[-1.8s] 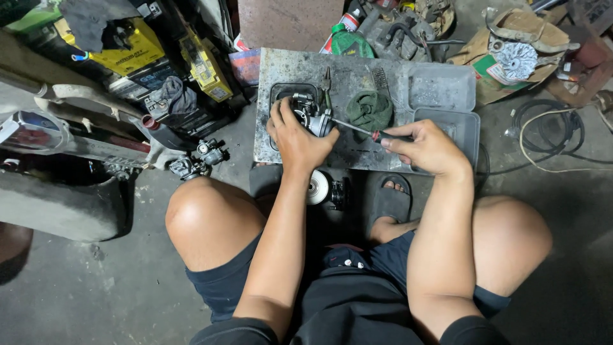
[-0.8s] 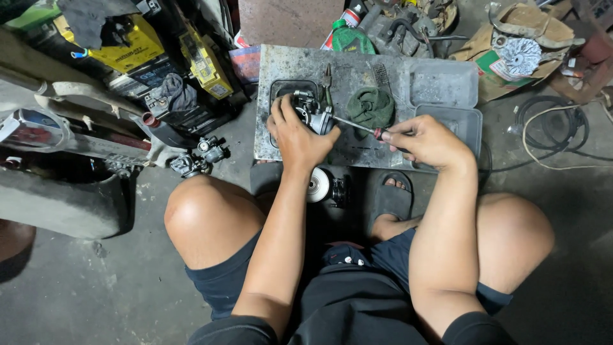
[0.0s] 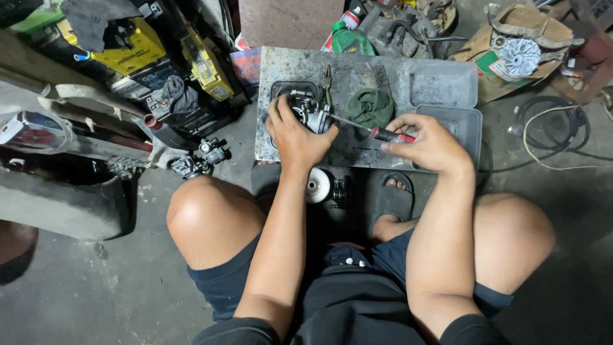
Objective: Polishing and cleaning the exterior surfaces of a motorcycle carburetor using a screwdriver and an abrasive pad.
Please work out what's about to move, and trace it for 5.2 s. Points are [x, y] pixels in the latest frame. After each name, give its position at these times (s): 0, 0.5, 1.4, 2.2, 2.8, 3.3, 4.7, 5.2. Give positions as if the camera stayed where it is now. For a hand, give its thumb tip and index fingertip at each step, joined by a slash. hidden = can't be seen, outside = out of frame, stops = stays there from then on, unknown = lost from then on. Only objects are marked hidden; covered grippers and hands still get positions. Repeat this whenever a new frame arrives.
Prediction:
right hand: [389, 152]/[390, 132] [392, 135]/[387, 133] [395, 141]/[396, 122] [396, 137]/[395, 126] [389, 145]/[390, 126] [391, 145]/[392, 130] [386, 148]/[386, 133] [394, 142]/[393, 134]

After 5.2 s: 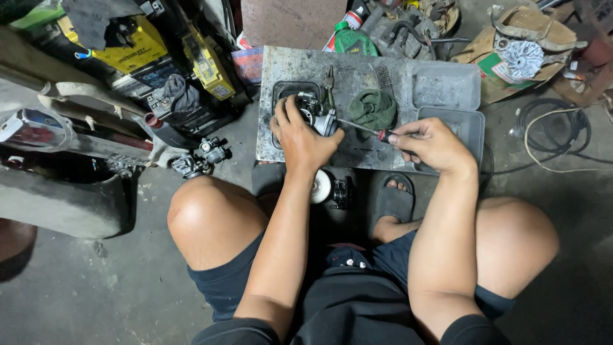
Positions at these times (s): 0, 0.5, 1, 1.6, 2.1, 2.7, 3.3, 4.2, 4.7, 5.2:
right hand: [397, 143]/[396, 135] [400, 143]/[402, 130] [395, 148]/[398, 134] [398, 149]/[399, 136] [397, 153]/[398, 138] [396, 155]/[397, 144] [397, 142]/[396, 143] [394, 154]/[397, 138] stops

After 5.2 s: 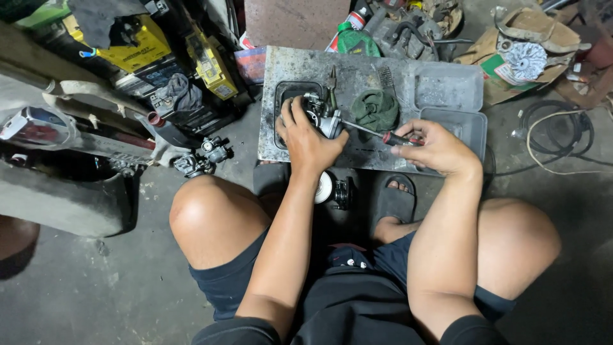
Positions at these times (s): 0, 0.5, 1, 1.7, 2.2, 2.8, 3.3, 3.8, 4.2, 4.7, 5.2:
silver carburetor with black cap: [323, 116] [322, 115] [321, 115] [327, 113] [347, 119] [347, 120] [336, 115] [340, 120] [348, 120] [355, 123] [362, 123]
screwdriver with red and black handle: [385, 137] [386, 135] [382, 135] [368, 109] [365, 122] [360, 143] [360, 143] [360, 143] hidden hidden hidden
dark green abrasive cloth: [374, 110] [374, 110] [374, 110] [374, 110] [374, 110] [374, 110] [375, 106] [384, 103] [374, 128] [388, 127] [390, 120]
left hand: [345, 133]/[302, 97] [344, 134]/[302, 97] [342, 133]/[300, 97] [348, 119]/[312, 102] [354, 118]/[335, 101] [346, 110]/[335, 103] [323, 100]/[328, 106] [327, 103]/[329, 105] [340, 107]/[331, 108] [356, 110]/[342, 108] [388, 145]/[352, 103]
right hand: [398, 154]/[399, 138] [402, 142]/[398, 137] [388, 147]/[389, 136] [370, 127]/[375, 117] [346, 140]/[363, 127] [386, 101]/[373, 95] [371, 127]/[388, 107] [411, 88]/[413, 88] [368, 135]/[365, 128] [370, 120]/[379, 109] [371, 121]/[380, 112]

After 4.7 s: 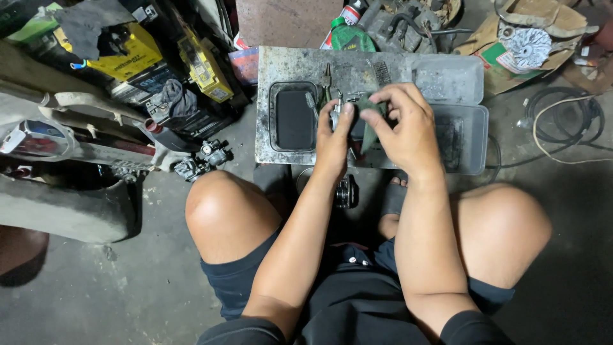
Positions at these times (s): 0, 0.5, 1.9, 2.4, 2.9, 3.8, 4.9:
silver carburetor with black cap: [350, 115] [356, 115] [358, 123] [357, 115] [336, 107] [353, 115] [335, 108]
dark green abrasive cloth: [371, 120] [373, 113] [378, 116] [406, 106] [365, 126] [381, 116] [408, 101]
left hand: [350, 102]/[337, 100] [382, 137]/[346, 94] [387, 153]/[346, 98] [379, 139]/[343, 94] [340, 109]/[324, 90] [364, 143]/[336, 84] [348, 142]/[315, 73]
right hand: [363, 112]/[373, 100] [364, 113]/[373, 103] [370, 123]/[372, 109] [417, 88]/[427, 79] [362, 122]/[371, 108] [373, 111]/[382, 102] [447, 83]/[443, 78]

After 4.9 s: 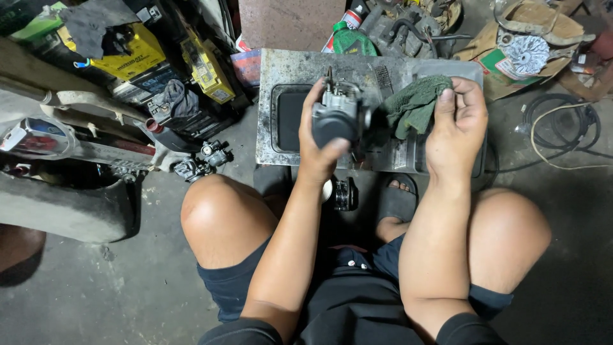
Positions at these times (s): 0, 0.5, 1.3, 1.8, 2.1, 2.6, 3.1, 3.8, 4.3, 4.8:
silver carburetor with black cap: [339, 113] [325, 110] [328, 109] [336, 100] [333, 97] [344, 104] [354, 118] [357, 125] [354, 122] [342, 122]
dark green abrasive cloth: [412, 107] [404, 119] [394, 133] [381, 124] [397, 121] [413, 109] [382, 155] [380, 163] [375, 160] [383, 141]
left hand: [352, 147]/[319, 79] [263, 118]/[326, 86] [281, 114]/[316, 90] [286, 106]/[332, 85] [276, 103]/[333, 82] [294, 110]/[335, 87] [342, 141]/[351, 92] [356, 158]/[357, 91] [344, 143]/[349, 85] [314, 128]/[345, 87]
right hand: [448, 90]/[445, 86] [436, 94]/[423, 89] [390, 149]/[390, 120] [377, 141]/[393, 121] [408, 124]/[416, 117] [443, 95]/[447, 96] [387, 131]/[397, 121] [377, 138]/[377, 142] [379, 139]/[384, 151] [385, 131]/[385, 121]

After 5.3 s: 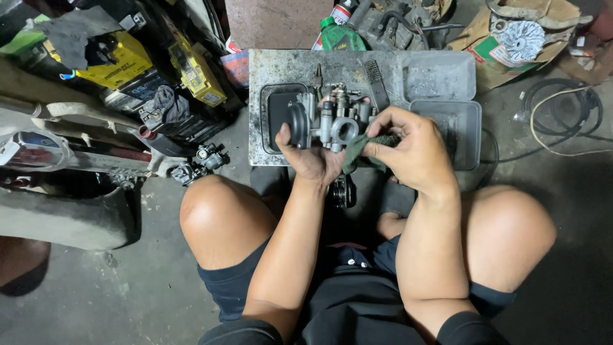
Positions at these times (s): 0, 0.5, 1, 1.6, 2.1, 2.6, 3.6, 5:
silver carburetor with black cap: [326, 121] [325, 126] [320, 128] [304, 119] [304, 117] [302, 124] [312, 136] [311, 136]
dark green abrasive cloth: [366, 149] [372, 144] [374, 141] [357, 140] [352, 146] [349, 155] [365, 155] [393, 98]
left hand: [282, 127]/[328, 90] [277, 133]/[321, 105] [271, 128]/[330, 87] [256, 132]/[293, 83] [259, 113]/[300, 78] [260, 124]/[307, 81] [267, 136]/[324, 93] [266, 132]/[317, 104]
right hand: [355, 149]/[370, 134] [367, 125]/[382, 121] [373, 112]/[377, 112] [359, 129]/[356, 116] [349, 132]/[351, 123] [347, 135]/[354, 129] [375, 114]/[388, 112] [428, 101]/[433, 107]

